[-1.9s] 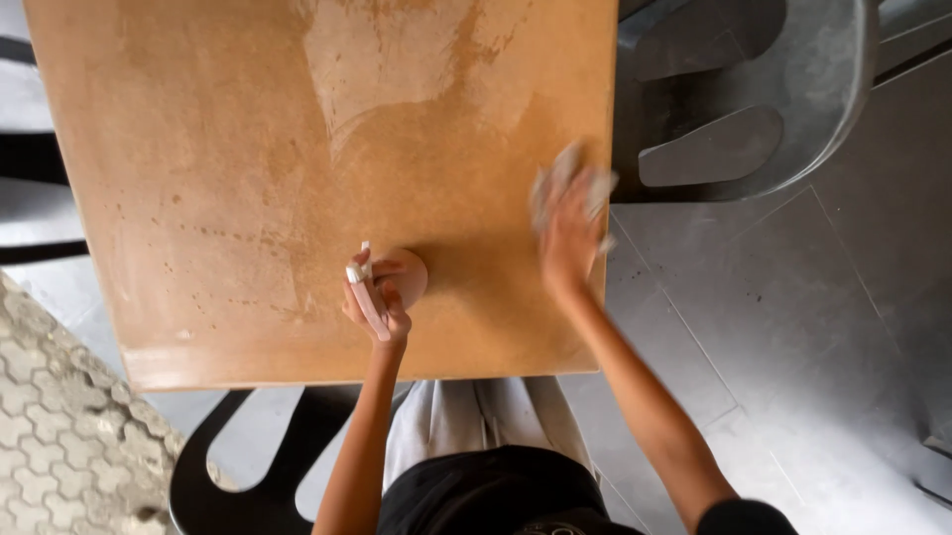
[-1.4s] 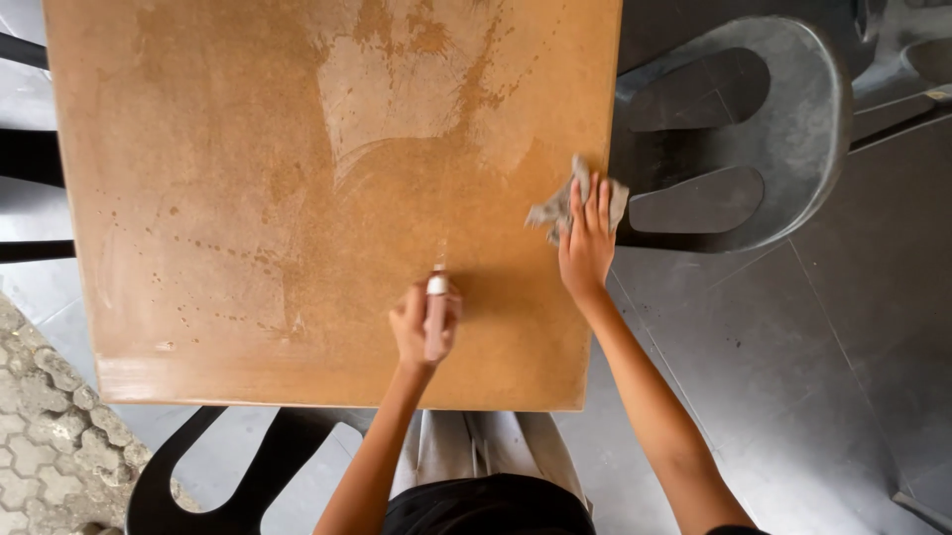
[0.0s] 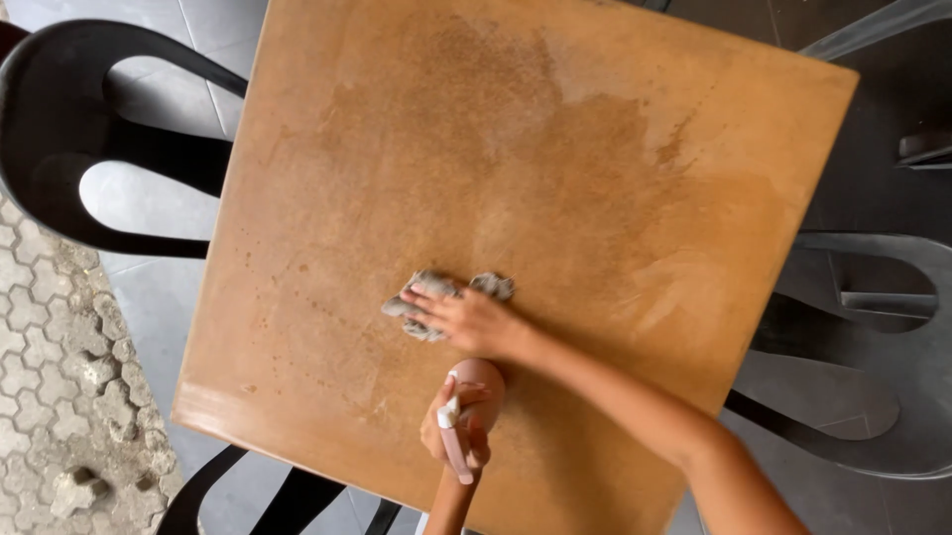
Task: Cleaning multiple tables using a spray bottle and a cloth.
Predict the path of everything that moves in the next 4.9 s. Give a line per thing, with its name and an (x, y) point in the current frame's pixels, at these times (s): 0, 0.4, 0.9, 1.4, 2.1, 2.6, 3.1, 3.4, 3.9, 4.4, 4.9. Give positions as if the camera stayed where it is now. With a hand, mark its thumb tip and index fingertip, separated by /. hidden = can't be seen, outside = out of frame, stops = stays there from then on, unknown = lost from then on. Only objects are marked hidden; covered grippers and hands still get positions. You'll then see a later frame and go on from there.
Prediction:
pink spray bottle: (469, 412) (459, 422) (326, 486) (241, 498) (254, 506) (277, 481) outside outside outside outside outside
gray cleaning cloth: (442, 302) (434, 230) (316, 259) (243, 244) (218, 413) (468, 458) (599, 339) (683, 371) outside (716, 426) outside
left hand: (472, 414)/(449, 375) (469, 419)/(459, 391) (334, 496)/(316, 473) (245, 484)/(223, 474) (253, 497)/(247, 472) (265, 484)/(241, 459) outside/(502, 517) outside outside outside outside
right hand: (456, 261)/(439, 242) (441, 245)/(422, 221) (328, 298)/(307, 268) (243, 312)/(218, 304) (245, 407)/(212, 407) (495, 458)/(464, 438) (613, 362)/(599, 336) (691, 391)/(674, 374) outside (737, 418)/(719, 412) outside

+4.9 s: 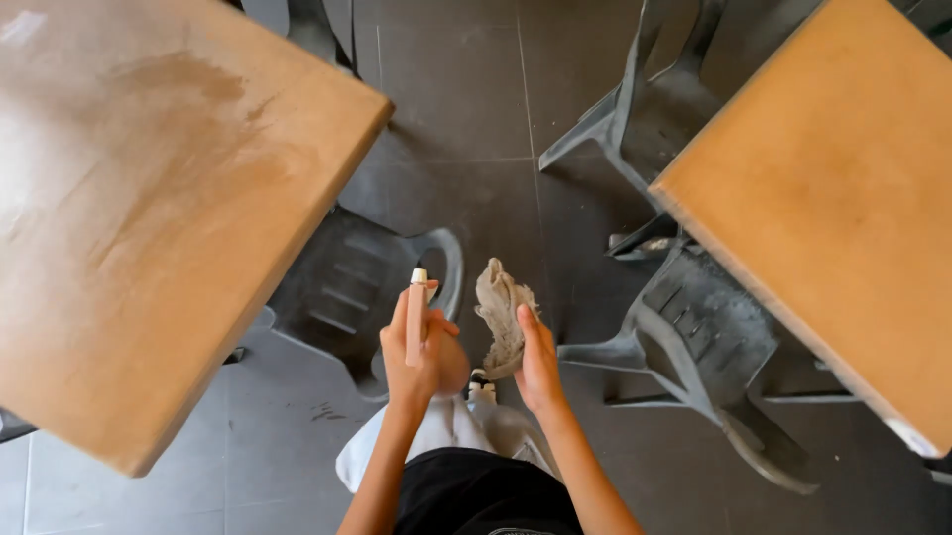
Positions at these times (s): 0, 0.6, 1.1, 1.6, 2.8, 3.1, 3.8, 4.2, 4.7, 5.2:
pink spray bottle: (431, 337) (436, 199) (434, 128) (390, 111) (324, 147) (322, 96) (208, 10) outside (185, 6) (186, 13)
gray cleaning cloth: (503, 315) (575, 180) (480, 52) (346, 97) (340, 138) (268, 203) (321, 60) outside outside outside
left hand: (429, 319)/(434, 280) (397, 162)/(379, 158) (389, 106)/(366, 112) (360, 112)/(350, 127) (311, 155)/(307, 174) (305, 109)/(305, 130) (191, 14)/(192, 48) outside/(171, 19) (188, 4)/(174, 23) (193, 10)/(176, 30)
right hand: (524, 305)/(503, 296) (585, 156)/(566, 163) (485, 28)/(470, 47) (362, 96)/(337, 104) (341, 134)/(341, 158) (305, 176)/(294, 203) (315, 66)/(300, 77) outside outside outside

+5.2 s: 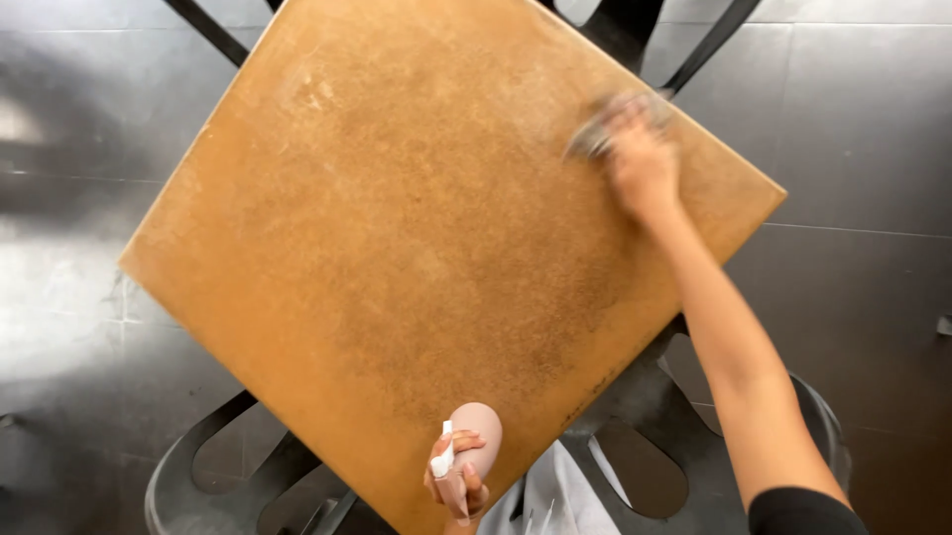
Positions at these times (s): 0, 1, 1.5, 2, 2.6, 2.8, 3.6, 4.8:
pink spray bottle: (466, 449) (455, 482) outside outside outside outside outside outside
gray cleaning cloth: (614, 126) (598, 306) (439, 422) outside outside outside outside outside
left hand: (466, 459)/(445, 434) (461, 473)/(450, 450) outside outside outside outside outside outside
right hand: (601, 160)/(590, 125) (614, 328)/(590, 301) (440, 435)/(416, 415) outside outside outside outside outside

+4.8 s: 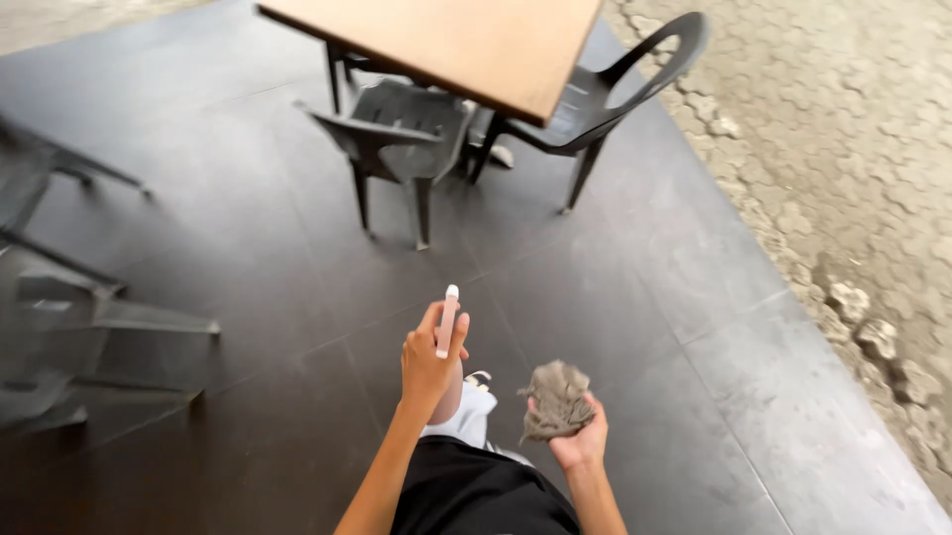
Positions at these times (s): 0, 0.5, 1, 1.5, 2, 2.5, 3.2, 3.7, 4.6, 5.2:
pink spray bottle: (448, 357) (546, 158) (536, 79) (452, 19) (502, 27) outside outside outside outside outside
gray cleaning cloth: (556, 401) (629, 255) (626, 91) (566, 51) (551, 21) outside outside outside (541, 43) (449, 18)
left hand: (465, 311)/(458, 305) (558, 107)/(553, 120) (518, 39)/(516, 54) outside/(423, 3) (499, 9)/(496, 24) outside outside outside outside outside/(444, 4)
right hand: (586, 393)/(563, 372) (657, 244)/(634, 234) (647, 72)/(621, 76) (582, 32)/(559, 42) (565, 1)/(544, 14) outside (507, 15)/outside (541, 16)/(534, 2) (557, 43)/(541, 37) (467, 16)/(438, 16)

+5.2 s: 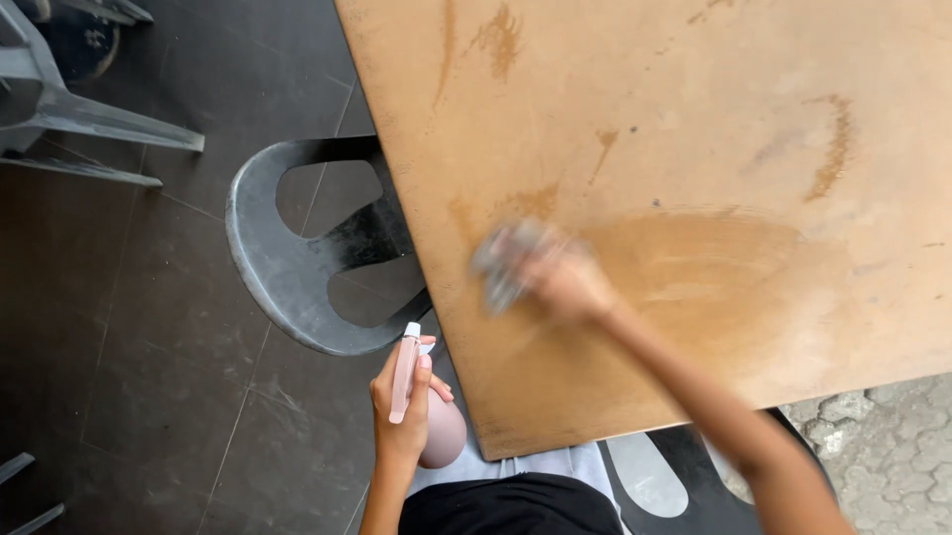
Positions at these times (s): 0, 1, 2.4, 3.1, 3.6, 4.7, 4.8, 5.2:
pink spray bottle: (425, 406) (385, 342) (410, 331) (462, 353) (515, 419) outside outside outside
gray cleaning cloth: (513, 263) (400, 76) (515, 37) (825, 125) (806, 159) (748, 284) (756, 311) (533, 408)
left hand: (423, 355)/(430, 342) (401, 314)/(404, 306) (417, 298)/(428, 287) (483, 319)/(485, 309) (542, 382)/(540, 369) (489, 510)/(496, 490) (473, 530)/(479, 508) outside
right hand: (538, 280)/(501, 249) (423, 115)/(377, 80) (535, 73)/(503, 27) (759, 160)/(790, 115) (769, 190)/(793, 144) (692, 316)/(714, 277) (690, 318)/(712, 288) (547, 432)/(543, 408)

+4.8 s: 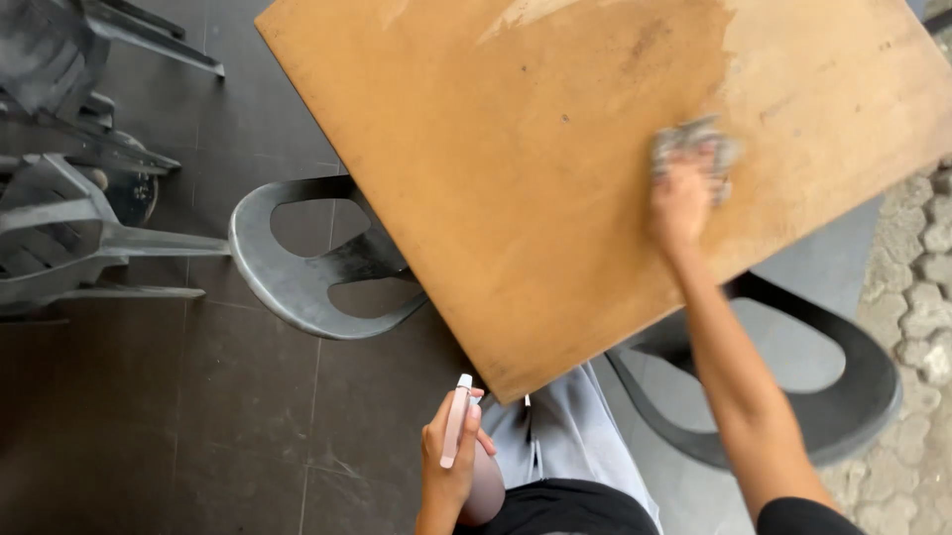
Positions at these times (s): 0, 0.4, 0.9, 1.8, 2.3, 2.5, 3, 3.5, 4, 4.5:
pink spray bottle: (470, 455) (472, 533) outside outside (937, 330) outside outside outside outside outside
gray cleaning cloth: (692, 158) (530, 325) (698, 386) outside (843, 25) outside (674, 25) (654, 272) (913, 98) (803, 147)
left hand: (470, 398)/(479, 389) (487, 486)/(494, 466) (614, 478)/(606, 476) outside (899, 279)/(870, 276) (927, 255)/(896, 251) outside outside/(912, 278) (912, 297)/(880, 290) outside
right hand: (640, 191)/(646, 154) (552, 346)/(538, 320) (731, 387)/(698, 382) outside (868, 34)/(825, 23) (820, 13)/(785, 4) (715, 36)/(668, 53) (690, 257)/(692, 291) (930, 82)/(913, 125) (825, 138)/(792, 168)

